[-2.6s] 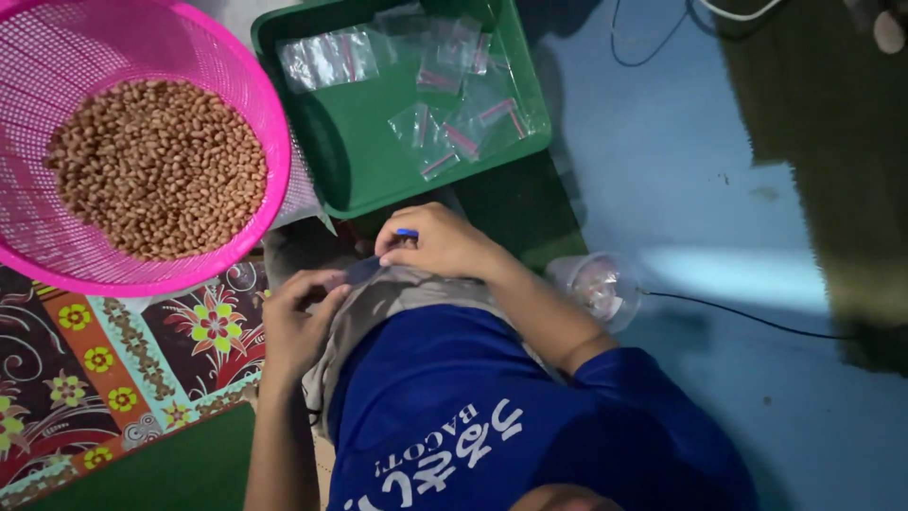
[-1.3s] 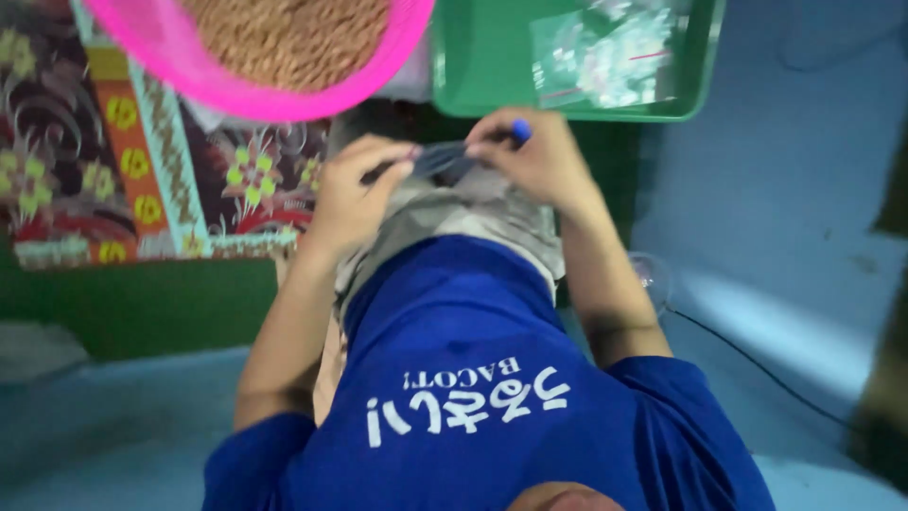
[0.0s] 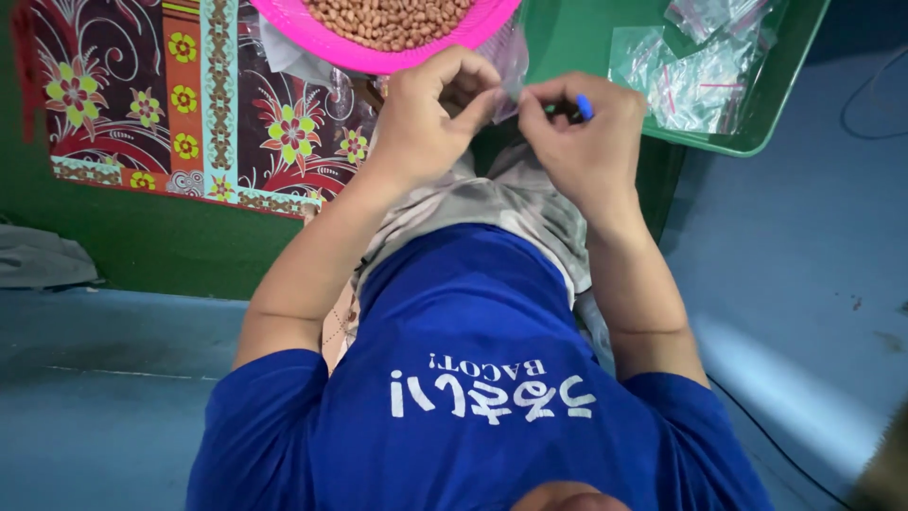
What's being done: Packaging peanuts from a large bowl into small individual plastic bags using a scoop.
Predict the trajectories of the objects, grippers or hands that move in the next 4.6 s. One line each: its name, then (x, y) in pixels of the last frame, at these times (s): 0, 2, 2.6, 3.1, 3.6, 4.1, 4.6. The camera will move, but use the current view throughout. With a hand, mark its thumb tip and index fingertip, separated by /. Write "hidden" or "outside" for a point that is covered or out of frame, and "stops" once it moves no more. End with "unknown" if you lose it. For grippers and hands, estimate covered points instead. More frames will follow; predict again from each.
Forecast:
blue plastic scoop: (582, 109) (557, 7) (512, 8) (567, 11) (518, 64) (616, 129) (553, 106)
small clear zip bag: (504, 67) hidden hidden hidden hidden outside (498, 98)
right hand: (530, 102)/(530, 102) outside/(519, 9) (501, 4)/(497, 22) outside (510, 87)/(516, 54) (609, 79)/(573, 81) (514, 116)/(515, 107)

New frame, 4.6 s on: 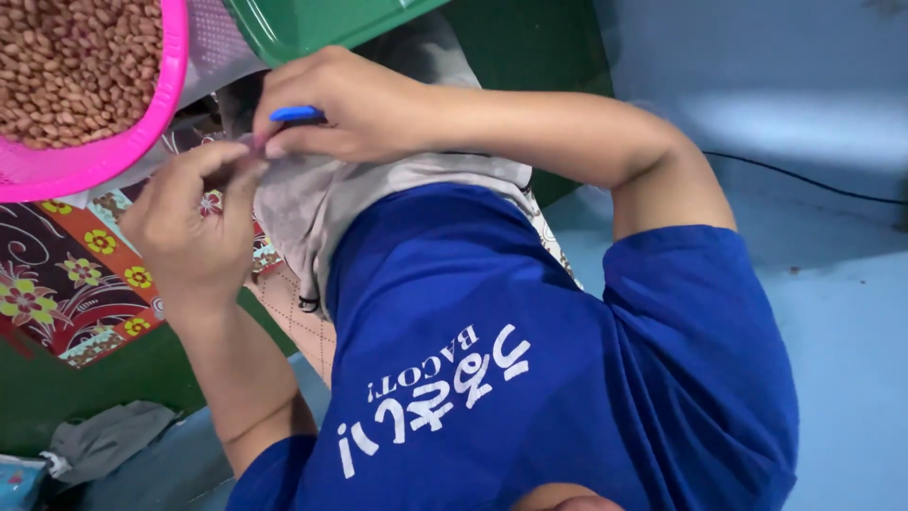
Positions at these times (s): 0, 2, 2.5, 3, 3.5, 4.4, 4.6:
blue plastic scoop: (306, 115) hidden outside (474, 2) (360, 122) (412, 147) (410, 159)
small clear zip bag: outside outside outside (355, 42) (308, 187) (322, 178) (310, 174)
left hand: (256, 162)/(235, 146) (291, 222)/(284, 204) (315, 203)/(313, 189) (316, 206)/(302, 180) (305, 171)/(310, 169) (308, 178)/(289, 163) (298, 173)/(282, 171)

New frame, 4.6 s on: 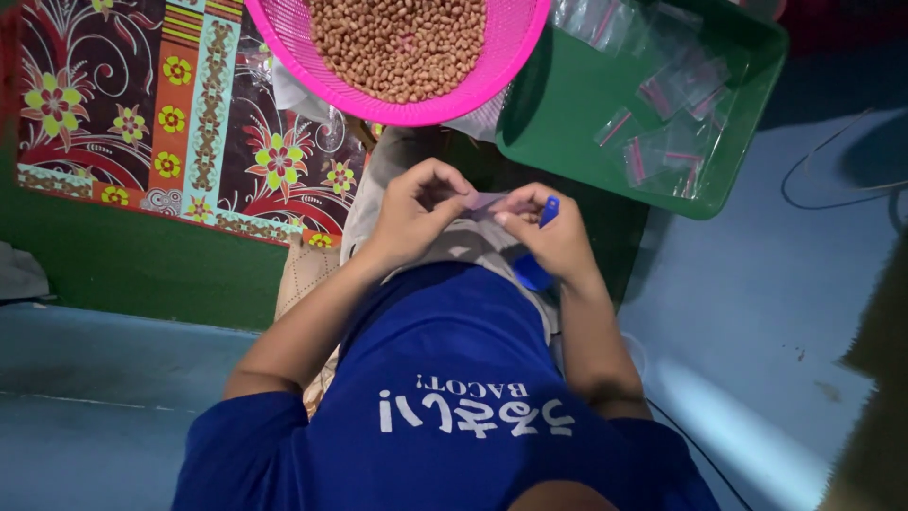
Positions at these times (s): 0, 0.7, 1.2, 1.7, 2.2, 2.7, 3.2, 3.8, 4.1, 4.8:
blue plastic scoop: (541, 244) (557, 232) (540, 224) (538, 236) (557, 245) (561, 243) (563, 242) (583, 250) (596, 209) (529, 80)
small clear zip bag: (484, 207) (481, 222) (493, 201) (492, 226) (504, 226) (507, 225) (509, 237) (506, 203) (482, 180) (351, 58)
left hand: (475, 200)/(468, 191) (482, 222)/(483, 216) (480, 229)/(476, 223) (473, 221)/(472, 210) (469, 228)/(482, 225) (464, 224)/(472, 230) (469, 235)/(483, 239) (463, 213)/(461, 210) (430, 192)/(438, 183) (332, 89)/(323, 71)
right hand: (497, 221)/(502, 206) (491, 225)/(493, 218) (476, 231)/(494, 218) (491, 230)/(496, 225) (503, 230)/(509, 232) (505, 232)/(511, 232) (508, 236)/(510, 233) (579, 199)/(548, 209) (650, 195)/(596, 200) (529, 98)/(534, 67)

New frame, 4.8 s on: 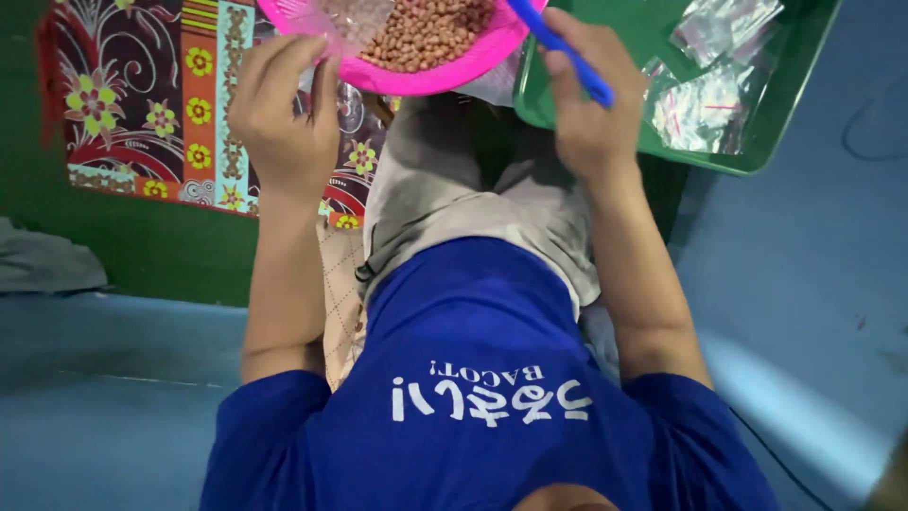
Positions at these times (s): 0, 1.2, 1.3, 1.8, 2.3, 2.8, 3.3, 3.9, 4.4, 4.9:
blue plastic scoop: (546, 35) (526, 23) (525, 23) (494, 58) (471, 55) (525, 32) (527, 46) (487, 63) (598, 147) (545, 162)
small clear zip bag: (348, 21) (353, 17) (355, 17) (372, 22) (370, 23) (369, 27) (380, 27) (384, 26) (389, 33) (466, 159)
left hand: (336, 62)/(325, 43) (347, 38)/(341, 28) (347, 38)/(343, 28) (366, 35)/(346, 14) (362, 39)/(343, 15) (363, 39)/(342, 21) (370, 43)/(351, 28) (373, 42)/(352, 28) (380, 49)/(362, 55) (461, 150)/(474, 147)
right hand: (548, 57)/(552, 20) (557, 42)/(545, 14) (558, 44)/(545, 15) (506, 91)/(500, 58) (479, 82)/(473, 59) (543, 49)/(535, 26) (534, 63)/(530, 38) (501, 91)/(499, 67) (635, 150)/(589, 136) (488, 155)/(485, 152)

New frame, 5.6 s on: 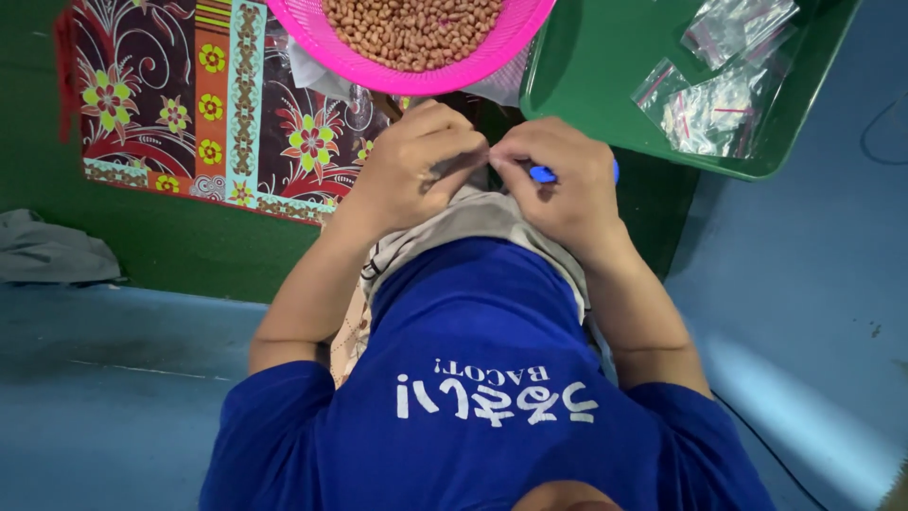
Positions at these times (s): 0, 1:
left hand: (485, 155)/(485, 150) (472, 183)/(472, 174)

